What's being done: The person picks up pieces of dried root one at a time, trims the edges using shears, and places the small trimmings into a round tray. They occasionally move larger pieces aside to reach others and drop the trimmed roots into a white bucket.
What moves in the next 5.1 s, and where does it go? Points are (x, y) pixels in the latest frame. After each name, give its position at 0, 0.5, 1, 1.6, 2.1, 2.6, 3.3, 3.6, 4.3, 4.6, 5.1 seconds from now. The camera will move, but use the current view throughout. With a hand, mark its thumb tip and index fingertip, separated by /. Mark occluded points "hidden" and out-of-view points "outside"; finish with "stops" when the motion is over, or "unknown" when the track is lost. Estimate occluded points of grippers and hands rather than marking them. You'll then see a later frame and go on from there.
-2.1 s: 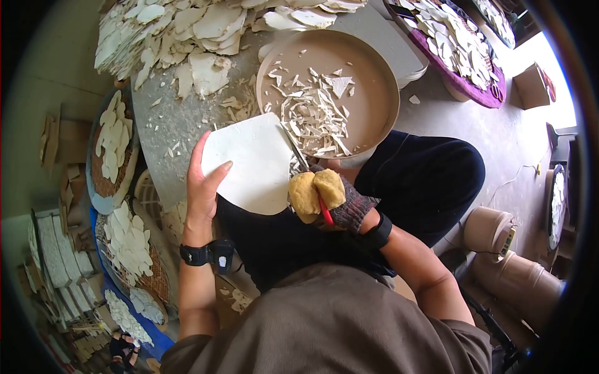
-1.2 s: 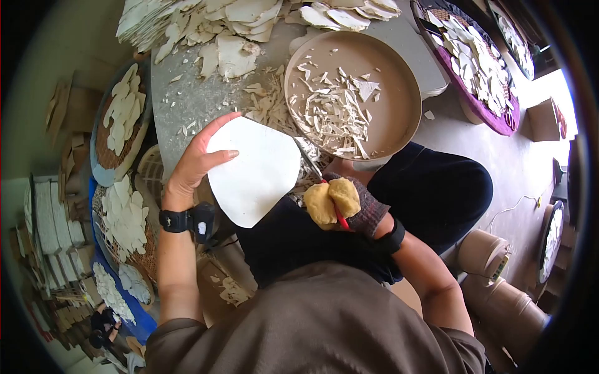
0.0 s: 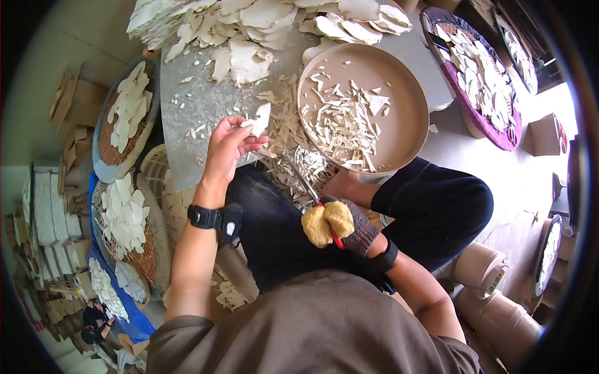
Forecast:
red shears with yellow padded handles: (321, 210) (296, 179) (274, 187) (295, 268) (302, 258) (306, 213) (314, 225) (309, 241) (324, 219) (327, 214) (321, 222)
small angular root fragment: (258, 121) (273, 136) (232, 149) hidden hidden hidden hidden hidden hidden hidden hidden
thin root sliver: hidden hidden hidden hidden (294, 173) (262, 165) hidden hidden hidden hidden hidden
small pale root scrap: hidden hidden hidden hidden hidden hidden hidden hidden (266, 53) (246, 83) hidden
left hand: (249, 126)/(247, 122) (263, 140)/(261, 130) (222, 150)/(220, 144) (300, 173)/(304, 165) (292, 175)/(294, 172) (261, 171)/(257, 161) (184, 168)/(178, 153) (280, 108)/(280, 92) (263, 54)/(254, 50) (245, 85)/(239, 80) (178, 214)/(173, 208)
right hand: (319, 226)/(315, 215) (295, 181)/(282, 178) (272, 195)/(272, 195) (300, 286)/(288, 262) (304, 272)/(298, 253) (304, 224)/(296, 215) (315, 236)/(305, 227) (312, 257)/(302, 240) (325, 230)/(315, 220) (330, 217)/(318, 217) (324, 227)/(315, 223)

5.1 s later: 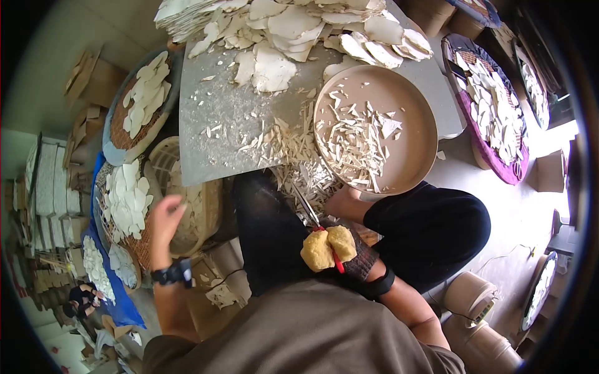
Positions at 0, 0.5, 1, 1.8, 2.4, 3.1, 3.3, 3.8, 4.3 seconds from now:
red shears with yellow padded handles: (322, 235) (324, 235) (319, 239) (309, 258) (310, 253) (309, 252) (304, 255) (308, 256) (292, 287)
loose heap of root trimmings: (285, 146) (285, 146) (285, 146) (285, 146) (285, 146) (285, 146) (285, 146) (312, 182) (309, 191)
left hand: (183, 208)/(180, 201) (289, 128)/(288, 125) (303, 99)/(305, 96) (301, 178)/(305, 172) (306, 192)/(306, 179) (255, 163)/(256, 149) (232, 124)/(219, 111) (299, 192)/(305, 166) (306, 150)/(306, 131)
right hand: (324, 240)/(315, 235) (323, 244)/(318, 237) (316, 248)/(311, 238) (308, 272)/(307, 253) (307, 264)/(306, 250) (305, 262)/(298, 253) (303, 271)/(295, 255) (308, 271)/(301, 257) (294, 302)/(291, 282)

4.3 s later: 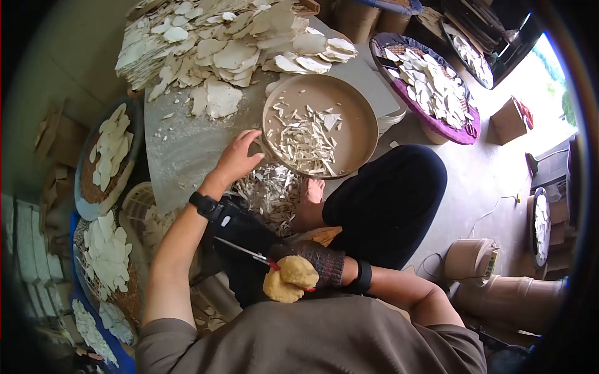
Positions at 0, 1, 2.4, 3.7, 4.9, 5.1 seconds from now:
red shears with yellow padded handles: (277, 268) (293, 206) (290, 191) (288, 155) (272, 179) (271, 183)
stack of broad root slices: hidden (234, 55) (212, 117) (212, 107) (206, 122) (206, 122)
left hand: (261, 152)/(258, 136) (266, 47)/(263, 54) (162, 105)/(159, 100) (196, 97)/(185, 97) (186, 176)/(178, 165) (192, 173)/(182, 154)
right hand: (283, 284)/(274, 265) (296, 196)/(290, 192) (292, 202)/(283, 200) (290, 158)/(283, 172) (277, 178)/(263, 182) (281, 179)/(268, 178)

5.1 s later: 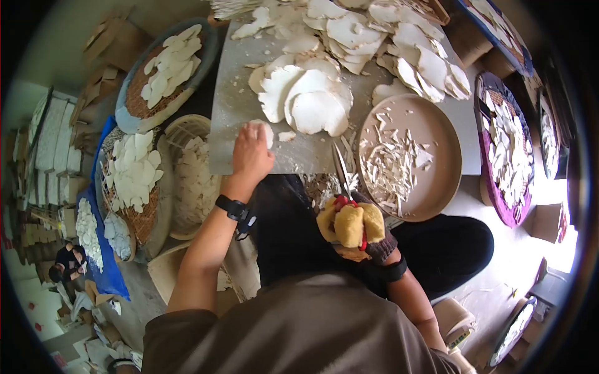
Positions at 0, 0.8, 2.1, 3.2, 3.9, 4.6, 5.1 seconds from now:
red shears with yellow padded handles: (348, 208) (345, 200) (337, 204) (333, 207) stops
small round root slice: (261, 135) (318, 159) (320, 164) (312, 166) (308, 159) (314, 170) (312, 169)
left hand: (264, 148)/(261, 123) (319, 167)/(296, 146) (323, 167)/(313, 143) (317, 170)/(318, 154) (311, 161)/(307, 142) (316, 169)/(316, 154) (316, 171)/(307, 158)
right hand: (361, 211)/(347, 199) (364, 201)/(347, 192) (326, 214)/(324, 206) stops

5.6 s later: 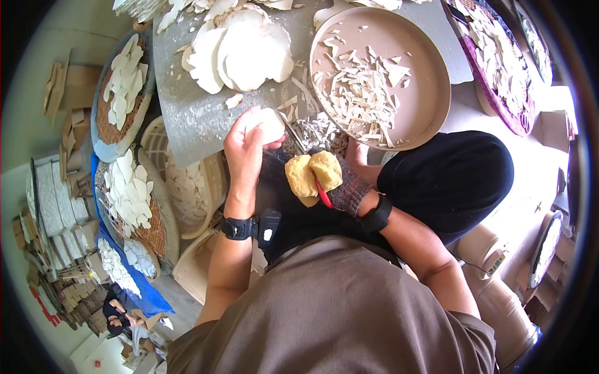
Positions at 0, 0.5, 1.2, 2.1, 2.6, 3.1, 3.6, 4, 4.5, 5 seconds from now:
red shears with yellow padded handles: (309, 162) (300, 172) (308, 159) (306, 164) (306, 163) (309, 167) (315, 150) (316, 151) (314, 154) (310, 163)
small oblong root chip: (234, 100) (234, 100) (277, 123) (274, 117) (207, 143) hidden hidden hidden hidden hidden
broad root slice with rough brown edge: (257, 62) (257, 62) (257, 62) (257, 62) (257, 62) (258, 61) (260, 106) (270, 115) (263, 115) (265, 108)
left hand: (262, 125)/(259, 108) (190, 132)/(188, 122) (268, 122)/(271, 114) (271, 118)/(269, 111) (205, 143)/(204, 134) (257, 80)/(252, 50) (251, 118)/(247, 104) (262, 130)/(247, 113) (260, 127)/(238, 109) (255, 116)/(236, 93)
right hand: (303, 176)/(297, 168) (307, 174)/(296, 175) (315, 166)/(300, 157) (302, 176)/(299, 167) (301, 185)/(298, 173) (310, 172)/(296, 165) (323, 147)/(305, 150) (315, 155)/(301, 147) (322, 163)/(302, 156) (330, 152)/(304, 154)

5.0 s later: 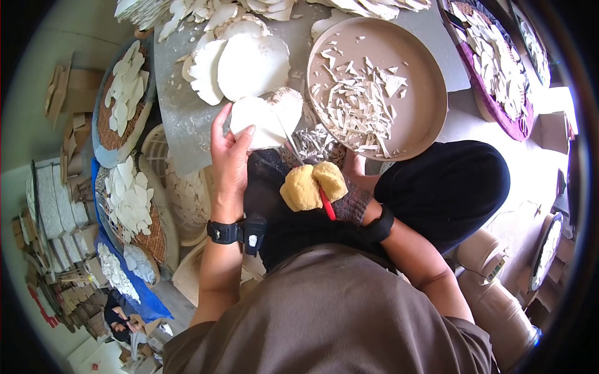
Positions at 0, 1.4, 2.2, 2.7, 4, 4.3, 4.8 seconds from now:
red shears with yellow padded handles: (307, 174) (301, 167) (305, 159) (304, 162) stops
broad root slice with rough brown edge: (263, 121) (258, 109) (265, 137) (262, 130) (261, 130) (272, 136) (270, 136)
left hand: (253, 129)/(235, 105) (254, 124)/(257, 125) (262, 137)/(252, 120) (254, 135)/(238, 123) (257, 129)/(238, 115) (264, 132)/(250, 113) (268, 135)/(263, 117)
right hand: (327, 164)/(301, 165) (307, 181)/(293, 168) (319, 156)/(295, 156) (302, 171)/(295, 166) (301, 177)/(296, 171) (302, 173)/(298, 173) (301, 179)/(297, 174)

